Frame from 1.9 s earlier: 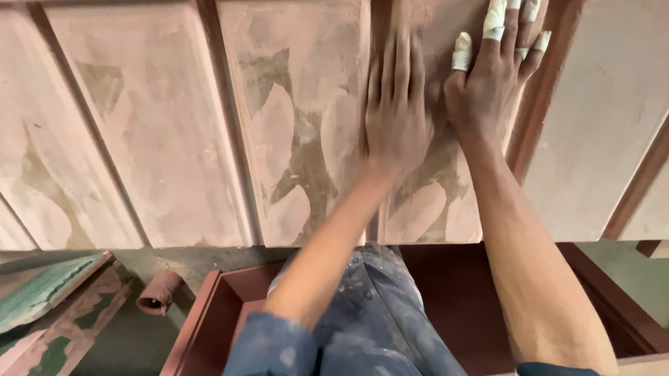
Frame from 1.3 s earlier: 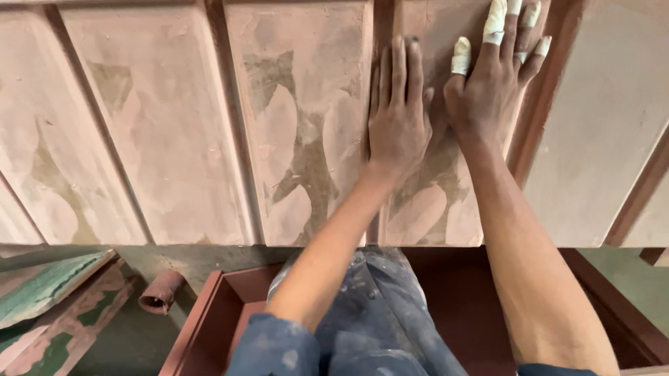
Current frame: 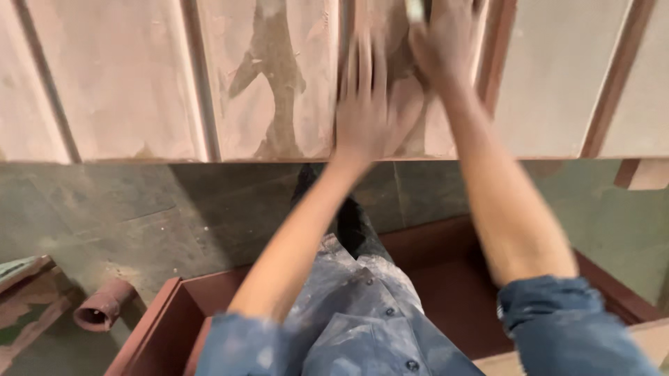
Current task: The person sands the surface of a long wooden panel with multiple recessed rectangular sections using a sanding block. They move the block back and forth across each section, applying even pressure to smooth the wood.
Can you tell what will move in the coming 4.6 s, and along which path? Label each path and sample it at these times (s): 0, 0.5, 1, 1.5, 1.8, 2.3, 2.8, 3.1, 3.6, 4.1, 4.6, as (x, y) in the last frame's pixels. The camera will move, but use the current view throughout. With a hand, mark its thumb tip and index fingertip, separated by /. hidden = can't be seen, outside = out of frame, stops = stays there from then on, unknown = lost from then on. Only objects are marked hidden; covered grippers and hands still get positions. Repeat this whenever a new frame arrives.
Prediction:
small dark gray sandpaper pad: hidden (369, 127) (361, 113) (377, 141) (387, 153) (391, 87) (378, 65) outside outside outside outside
left hand: (400, 93)/(381, 49) (372, 174)/(374, 134) (360, 149)/(360, 111) (363, 165)/(368, 133) (384, 174)/(378, 174) (325, 47)/(292, 17) (316, 49)/(283, 17) (318, 49)/(287, 15) (315, 42)/(283, 7) (326, 42)/(293, 6) (322, 41)/(290, 4)
right hand: (427, 13)/outside (415, 74)/(439, 34) (415, 160)/(429, 134) (424, 219)/(418, 205) (401, 160)/(403, 136) (382, 124)/(392, 94) (355, 104)/(365, 68) outside outside outside outside

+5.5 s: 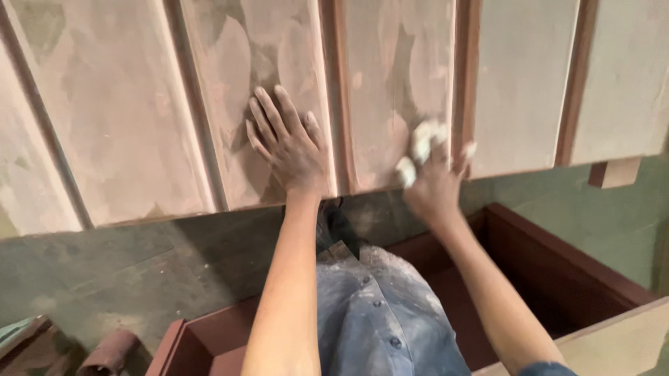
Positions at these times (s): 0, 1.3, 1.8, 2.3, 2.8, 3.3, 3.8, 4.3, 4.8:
small dark gray sandpaper pad: (429, 125) (367, 150) (371, 165) (417, 147) (380, 160) (401, 152) (411, 149) (421, 155) (379, 162)
left hand: (308, 116)/(276, 88) (312, 113)/(279, 85) (310, 108)/(275, 80) (310, 105)/(274, 79) (309, 103)/(274, 75) (308, 100)/(273, 73) (306, 102)/(274, 74) (301, 99)/(267, 73) (307, 95)/(273, 69)
right hand: (394, 170)/(425, 135) (370, 198)/(364, 167) (382, 199)/(373, 168) (394, 196)/(389, 160) (391, 197)/(380, 165) (389, 193)/(380, 162) (420, 184)/(404, 156) (405, 194)/(409, 165) (385, 196)/(379, 169)

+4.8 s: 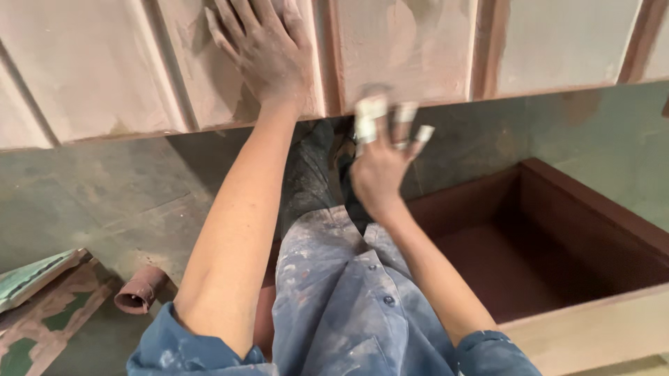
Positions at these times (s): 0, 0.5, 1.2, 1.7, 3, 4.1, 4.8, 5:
small dark gray sandpaper pad: (375, 94) (414, 86) (456, 79) (461, 81) (496, 87) (486, 69) (379, 150) (353, 170)
left hand: (285, 6)/outside (289, 1)/outside outside outside outside (359, 40)/outside (360, 98)/(362, 51) (350, 171)/(394, 121)
right hand: (383, 137)/(374, 101) (401, 134)/(401, 93) (420, 117)/(438, 78) (431, 120)/(444, 82) (439, 134)/(445, 117) (442, 105)/(470, 62) (402, 161)/(396, 125) (387, 169)/(383, 133)

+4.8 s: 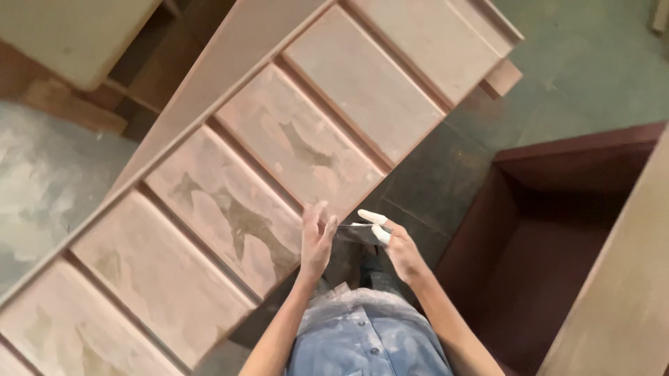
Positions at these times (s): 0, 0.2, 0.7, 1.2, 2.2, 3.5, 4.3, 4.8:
small dark gray sandpaper pad: (360, 233) (355, 251) (346, 168) (284, 133) (361, 192) (320, 151) (329, 170) (334, 182)
left hand: (334, 218)/(321, 199) (353, 252)/(357, 216) (357, 193)/(367, 165) (310, 159)/(298, 135) (359, 213)/(367, 191) (353, 173)/(329, 154) (361, 162)/(335, 150) (355, 188)/(332, 172)
right hand: (373, 229)/(358, 217) (368, 238)/(355, 225) (412, 207)/(418, 193) (381, 131)/(405, 107) (373, 128)/(398, 100) (367, 180)/(362, 141) (365, 172)/(354, 141) (363, 171)/(353, 139)

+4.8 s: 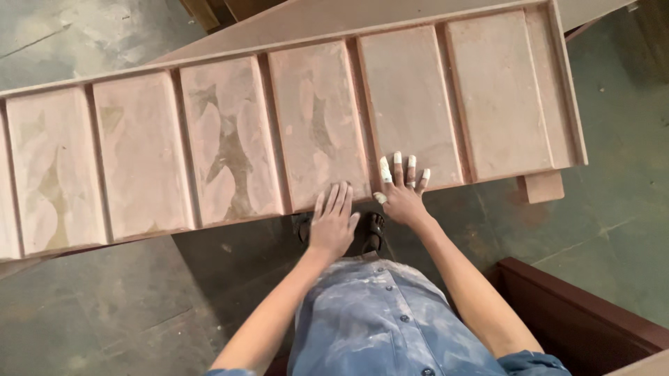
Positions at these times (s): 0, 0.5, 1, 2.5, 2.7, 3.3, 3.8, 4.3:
small dark gray sandpaper pad: (341, 188) (320, 187) (298, 175) hidden hidden (284, 207) hidden hidden
left hand: (355, 205)/(345, 178) (341, 210)/(323, 183) (317, 201)/(302, 174) (309, 194)/(295, 166) (308, 183)/(299, 150) (290, 246)/(290, 211) (295, 231)/(294, 199) (313, 148)/(302, 119)
right hand: (375, 194)/(384, 160) (376, 196)/(382, 159) (371, 200)/(375, 158) (373, 206)/(377, 162) (374, 204)/(376, 161) (373, 208)/(375, 164) (375, 205)/(376, 156) (375, 217)/(378, 166)

